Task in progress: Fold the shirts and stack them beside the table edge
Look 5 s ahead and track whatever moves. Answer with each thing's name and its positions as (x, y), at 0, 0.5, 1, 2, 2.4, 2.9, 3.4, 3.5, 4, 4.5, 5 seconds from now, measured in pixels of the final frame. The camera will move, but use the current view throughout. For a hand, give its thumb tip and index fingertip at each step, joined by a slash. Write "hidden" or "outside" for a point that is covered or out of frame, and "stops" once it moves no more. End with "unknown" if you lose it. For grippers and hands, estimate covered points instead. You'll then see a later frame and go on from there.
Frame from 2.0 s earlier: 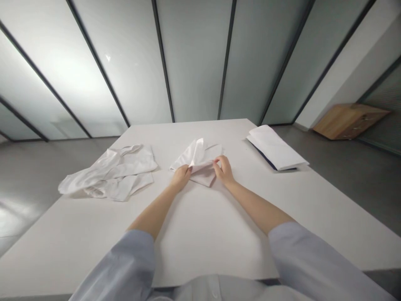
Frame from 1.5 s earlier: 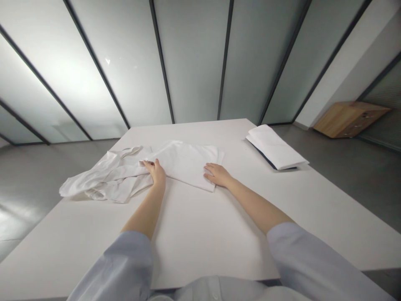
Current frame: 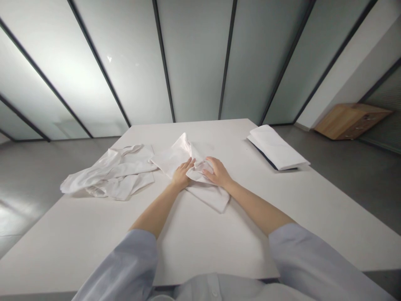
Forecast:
white shirt: (193, 170) (198, 171) (201, 174) (204, 172) (205, 178) (181, 149) (129, 163) (129, 164) (123, 164) stops
left hand: (192, 174)/(196, 161) (193, 173)/(196, 170) (188, 170)/(187, 176) (200, 182)/(192, 157) (198, 180)/(196, 171) (173, 154)/(168, 152) (139, 168)/(127, 162) (139, 167)/(125, 160) (191, 170)/(190, 163) (190, 172)/(190, 167) (191, 172)/(191, 167)
right hand: (203, 172)/(202, 163) (225, 159)/(223, 150) (211, 166)/(211, 163) (206, 163)/(205, 162) (211, 165)/(210, 167) (232, 158)/(232, 161) (232, 159)/(231, 162) (232, 159)/(231, 162) (231, 160)/(230, 163) (249, 153)/(248, 150) (290, 156)/(292, 155)

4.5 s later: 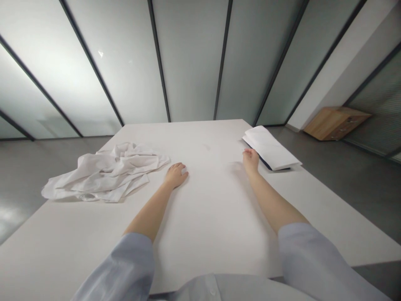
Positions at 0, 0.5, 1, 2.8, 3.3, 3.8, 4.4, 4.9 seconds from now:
white shirt: (270, 147) (268, 146) (240, 151) (185, 157) (192, 163) (200, 166) (199, 170) (199, 169)
left hand: (186, 173)/(186, 167) (186, 173)/(187, 168) (186, 173)/(186, 168) (165, 159)/(163, 153) (174, 165)/(173, 159) (177, 165)/(170, 158) (190, 176)/(195, 164) (196, 180)/(201, 169)
right hand: (245, 153)/(244, 150) (283, 156)/(285, 155) (232, 161)/(231, 160) (225, 161)/(222, 161) (217, 165)/(218, 166) (230, 164)/(232, 164) (210, 182)/(206, 185) (204, 175)/(198, 173)

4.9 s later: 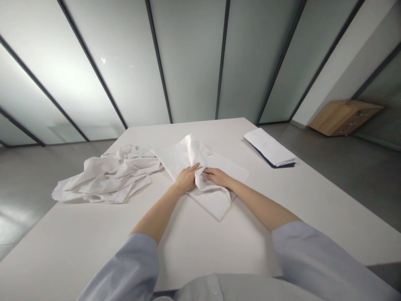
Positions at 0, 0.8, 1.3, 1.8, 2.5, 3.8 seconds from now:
white shirt: (200, 170) (205, 160) (211, 167) (205, 173) (176, 130) (117, 167)
left hand: (198, 180)/(202, 169) (168, 163)/(170, 164) (187, 165)/(182, 161) (202, 184)/(198, 161) (156, 143)/(156, 126) (190, 176)/(190, 170)
right hand: (206, 175)/(200, 173) (228, 161)/(234, 162) (230, 159)/(234, 158) unknown

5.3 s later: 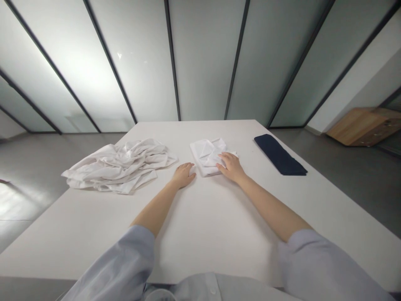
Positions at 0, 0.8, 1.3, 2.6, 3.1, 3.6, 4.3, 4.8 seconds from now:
white shirt: (212, 156) (204, 159) (199, 161) (205, 167) (197, 168) (201, 169) (202, 171) (207, 160)
left hand: (194, 174)/(194, 166) (205, 180)/(206, 173) (195, 172)/(192, 168) (199, 176)/(198, 168) (196, 177)/(199, 161) (198, 176)/(202, 168) (194, 169)/(196, 171) (164, 157)/(165, 157)
right hand: (216, 166)/(216, 158) (216, 167)/(217, 170) (218, 169)/(216, 163) (234, 161)/(232, 162) (208, 177)/(201, 177) (220, 164)/(219, 167) (216, 169)/(212, 168) (235, 165)/(239, 162)

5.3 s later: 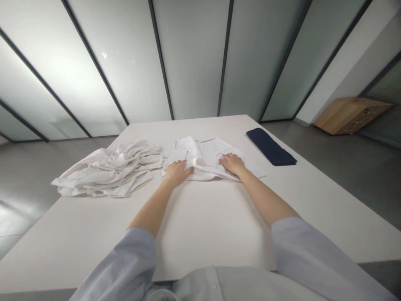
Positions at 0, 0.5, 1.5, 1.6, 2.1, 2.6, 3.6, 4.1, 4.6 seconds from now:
white shirt: (206, 160) (205, 161) (200, 171) (198, 170) (134, 119) (114, 158) (106, 162) stops
navy blue shirt: (271, 147) (271, 147) (271, 147) (271, 147) (271, 147) (271, 147) (271, 147) (254, 145) (189, 162)
left hand: (192, 168)/(186, 162) (188, 170)/(179, 166) (194, 176)/(194, 171) (192, 172)/(191, 169) (130, 126)/(113, 110) (133, 165)/(120, 156) (190, 171)/(184, 162) (191, 170)/(184, 162) (196, 164)/(186, 156)
right hand: (220, 161)/(221, 158) (224, 158)/(229, 158) (233, 148)/(228, 156) (235, 148)/(231, 155) (227, 153)/(226, 159) (224, 157)/(224, 161) (258, 148)/(260, 146) (253, 161)/(257, 155) (203, 167)/(202, 169)

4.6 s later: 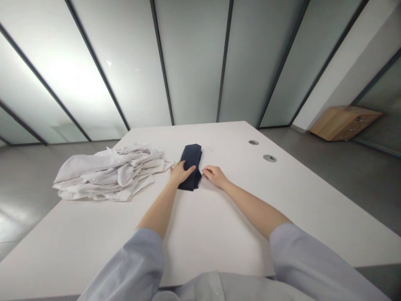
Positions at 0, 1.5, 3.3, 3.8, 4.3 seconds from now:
navy blue shirt: (190, 166) (195, 165) (200, 160) (212, 170) (212, 169)
right hand: (203, 171)/(202, 173) (201, 176)/(202, 166) (216, 172)/(219, 169) (227, 158)/(228, 155) (223, 156)/(224, 153)

